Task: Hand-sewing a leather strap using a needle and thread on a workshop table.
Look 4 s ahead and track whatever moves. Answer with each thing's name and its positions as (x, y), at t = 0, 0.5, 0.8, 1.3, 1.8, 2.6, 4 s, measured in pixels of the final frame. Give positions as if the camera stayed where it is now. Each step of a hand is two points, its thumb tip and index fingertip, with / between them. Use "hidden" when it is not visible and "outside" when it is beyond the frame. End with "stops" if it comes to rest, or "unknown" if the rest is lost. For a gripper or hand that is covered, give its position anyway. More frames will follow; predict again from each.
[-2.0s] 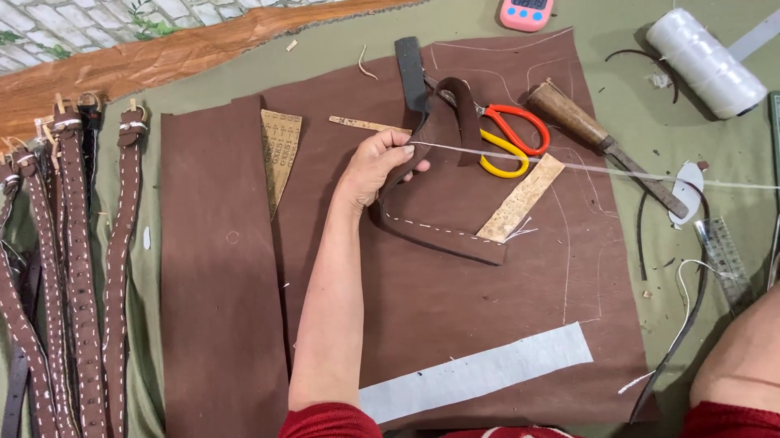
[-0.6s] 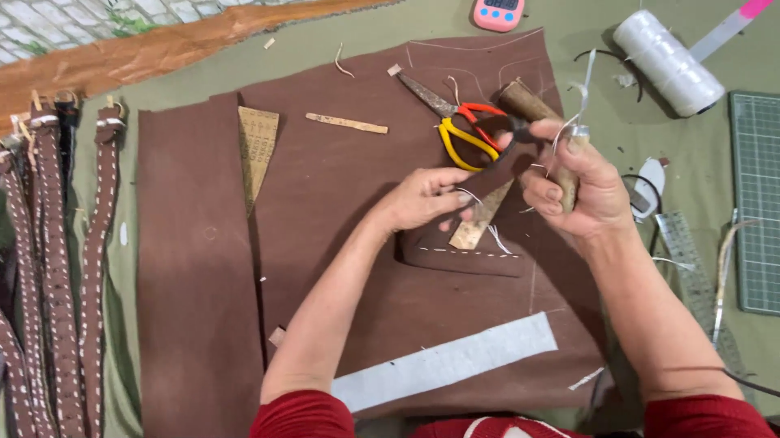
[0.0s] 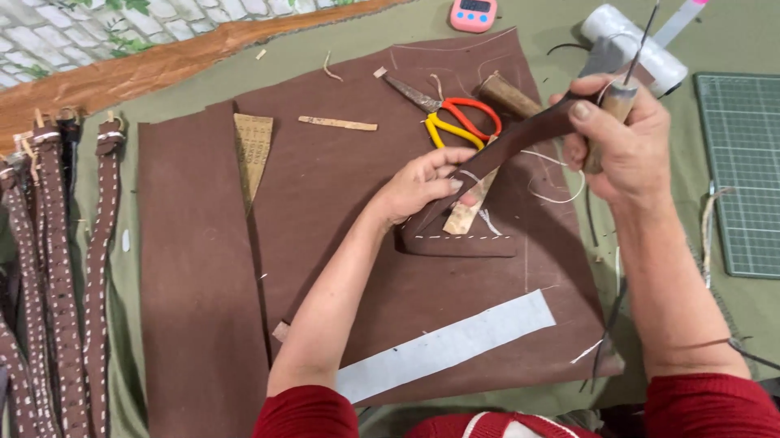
brown leather strap with white stitching: (478, 168) (466, 161) (445, 162) (452, 158) (452, 164) stops
wooden-handled sewing awl: (615, 107) (584, 101) (552, 124) (622, 111) (524, 154) (507, 178) (514, 179)
length of white sewing thread: (561, 195) (536, 192) (543, 192) (550, 199) (512, 148) (502, 151) (518, 153)
left hand: (459, 184)/(475, 160) (447, 179)/(464, 160) (427, 178)/(451, 166) (455, 160)/(446, 173) (453, 172)/(439, 151) (464, 176)/(437, 168) (435, 175)/(444, 179)
right hand: (571, 110)/(576, 92) (542, 107)/(555, 89) (535, 147)/(544, 113) (592, 131)/(620, 110) (508, 175)/(520, 162) (492, 197)/(493, 163) (504, 192)/(510, 170)

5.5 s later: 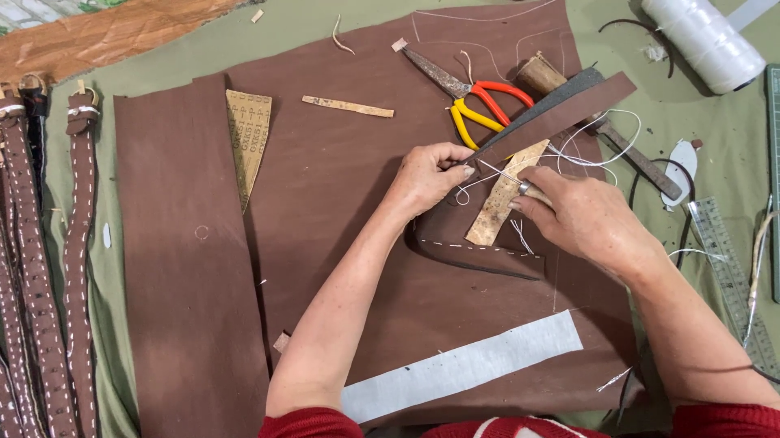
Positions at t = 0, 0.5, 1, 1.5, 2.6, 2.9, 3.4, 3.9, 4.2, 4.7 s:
brown leather strap with white stitching: (478, 164) (479, 164) (469, 151) (472, 149) (517, 163) (523, 168) (567, 194) (569, 197) (564, 197) (560, 198)
wooden-handled sewing awl: (526, 189) (526, 189) (540, 172) (537, 167) (538, 178) hidden hidden hidden hidden hidden
length of white sewing thread: (561, 156) (561, 156) (568, 144) (575, 140) (607, 165) (610, 165) (631, 145) (553, 225) (549, 226) (547, 228)
left hand: (468, 171)/(476, 160) (470, 166)/(476, 158) (457, 146)/(465, 146) (464, 143)/(473, 139) (510, 154)/(514, 146) (516, 162)/(521, 151) (556, 189)/(564, 179) (557, 189)/(563, 205) (561, 184)/(558, 206) (553, 185)/(548, 209)
right hand: (521, 202)/(525, 179) (521, 202)/(524, 178) (528, 192)/(523, 164) (530, 184)/(527, 162) (516, 181)/(516, 168) (514, 191)/(512, 171) (579, 159)/(545, 181) (568, 156)/(537, 165) (567, 161)/(537, 168) (567, 171)/(539, 178)

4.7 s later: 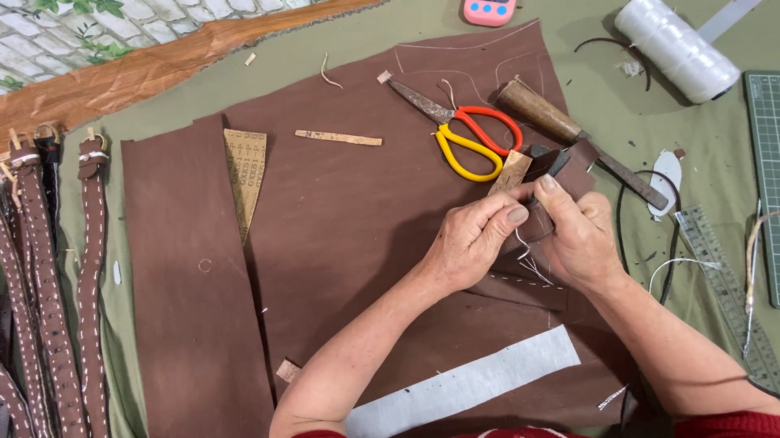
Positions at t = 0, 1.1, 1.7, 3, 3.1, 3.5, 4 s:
brown leather strap with white stitching: (536, 217) (534, 218) (520, 236) (532, 220) stops
length of white sewing thread: (525, 246) (521, 243) (505, 260) (604, 142) (606, 137) (598, 136) (599, 139)
left hand: (522, 208)/(521, 230) (526, 204)/(527, 211) (493, 233)/(506, 230) (511, 200)/(515, 233) (515, 184)/(523, 223) (510, 187)/(513, 224) (509, 197)/(513, 223)
right hand: (544, 188)/(520, 196) (544, 194)/(526, 210) (523, 190)/(498, 195) (527, 181)/(501, 183) (526, 180)/(499, 182) (525, 184)/(489, 191) (530, 186)/(492, 197)

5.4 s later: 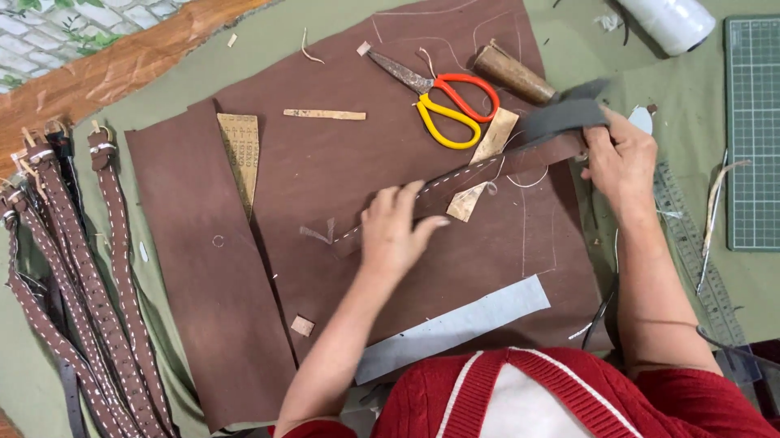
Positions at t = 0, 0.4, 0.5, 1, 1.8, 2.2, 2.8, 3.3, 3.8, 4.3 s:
brown leather strap with white stitching: (487, 169) (486, 182) (478, 176) (459, 170) (444, 179) (440, 178) (440, 181) (432, 181) stops
wooden-handled sewing awl: hidden hidden (559, 175) (615, 151) (478, 216) (507, 187) (495, 167) (478, 164) (488, 146) (470, 141)
wide tan wooden strip: (483, 164) (492, 152) (469, 161) (417, 176) (422, 175) (401, 178) (402, 176) (391, 180) (392, 178) (398, 178)
length of white sewing thread: (512, 180) (509, 188) (497, 188) (449, 191) (410, 215) (407, 208) stops
left hand: (447, 223)/(419, 184) (459, 209)/(440, 182) (428, 215)/(412, 185) (398, 230)/(380, 192) (393, 230)/(379, 194) (379, 227)/(364, 190) (375, 221)/(365, 197) (359, 227)/(357, 215) (349, 228)/(350, 219) (350, 227)/(353, 216)
right hand: (591, 117)/(601, 149) (579, 116)/(574, 146) (560, 128)/(561, 157) (614, 123)/(621, 148) (463, 220)/(449, 200) (485, 190)/(479, 163) (486, 181)/(480, 158) (466, 179)/(457, 156) (472, 170)/(473, 155) (458, 161)/(468, 146)

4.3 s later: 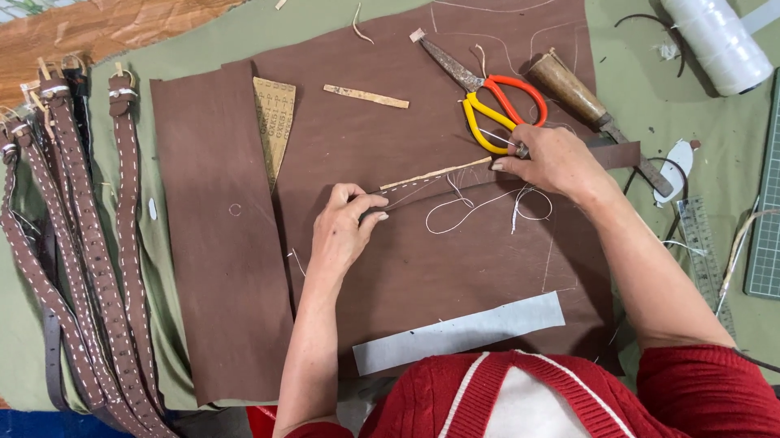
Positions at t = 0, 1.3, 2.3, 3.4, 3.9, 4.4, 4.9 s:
brown leather strap with white stitching: (469, 179) (468, 176) (453, 181) (454, 181) (490, 179) stops
wooden-handled sewing awl: (517, 148) (541, 142) (532, 142) (499, 146) (475, 158) stops
wooden-handled chisel: (603, 122) (603, 122) (603, 122) (603, 122) (603, 122) (587, 112) (622, 92)
wide tan wooden strip: (436, 174) (397, 201) stops
left hand: (380, 217)/(386, 206) (484, 218)/(469, 185) (487, 219)/(472, 183) (485, 220)/(473, 188) (492, 183)/(471, 134) (492, 174)/(485, 155) (494, 174)/(484, 156)
right hand: (502, 167)/(513, 153) (527, 166)/(527, 117) (484, 138)/(481, 158) (461, 158)/(464, 168) (455, 174)/(461, 175) (548, 116)/(563, 89) (575, 89)/(609, 53)

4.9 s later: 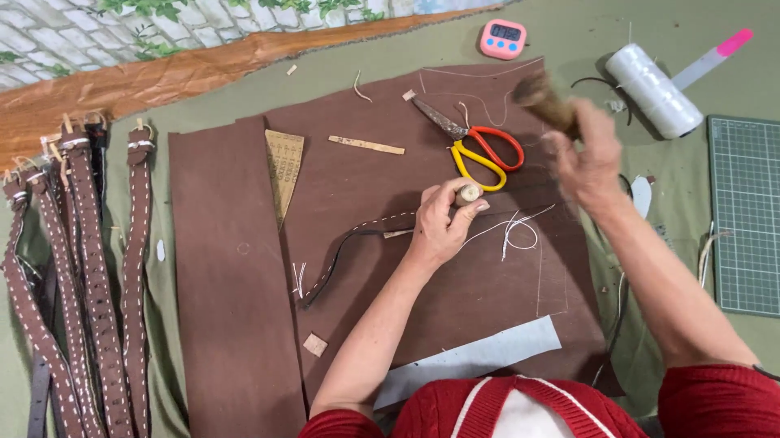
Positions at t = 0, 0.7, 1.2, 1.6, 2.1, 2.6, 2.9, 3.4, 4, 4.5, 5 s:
brown leather strap with white stitching: (487, 204) (487, 204) (487, 204) (487, 204) (487, 204) (452, 209) stops
wooden-handled sewing awl: (467, 193) (465, 200) (464, 196) (459, 190) (452, 207) (464, 197) (478, 187) (487, 185) (490, 185) (493, 190) (491, 181)
wooden-handled chisel: (583, 134) (523, 195) (522, 189) (577, 153) (572, 148) stops
left hand: (484, 205)/(474, 190) (478, 204)/(461, 202) (473, 204)/(462, 193) (480, 200)/(471, 184) (470, 208)/(464, 198) (471, 247)/(455, 215) stops
right hand: (545, 133)/(568, 104) (507, 203)/(494, 163) (499, 197)/(488, 164) (546, 153)/(556, 127) (459, 210)/(445, 188) (469, 200)/(454, 176) (482, 190)/(482, 167) (495, 188)/(490, 169) (494, 181)/(514, 157) (481, 178)/(498, 165) (482, 176)/(502, 165)

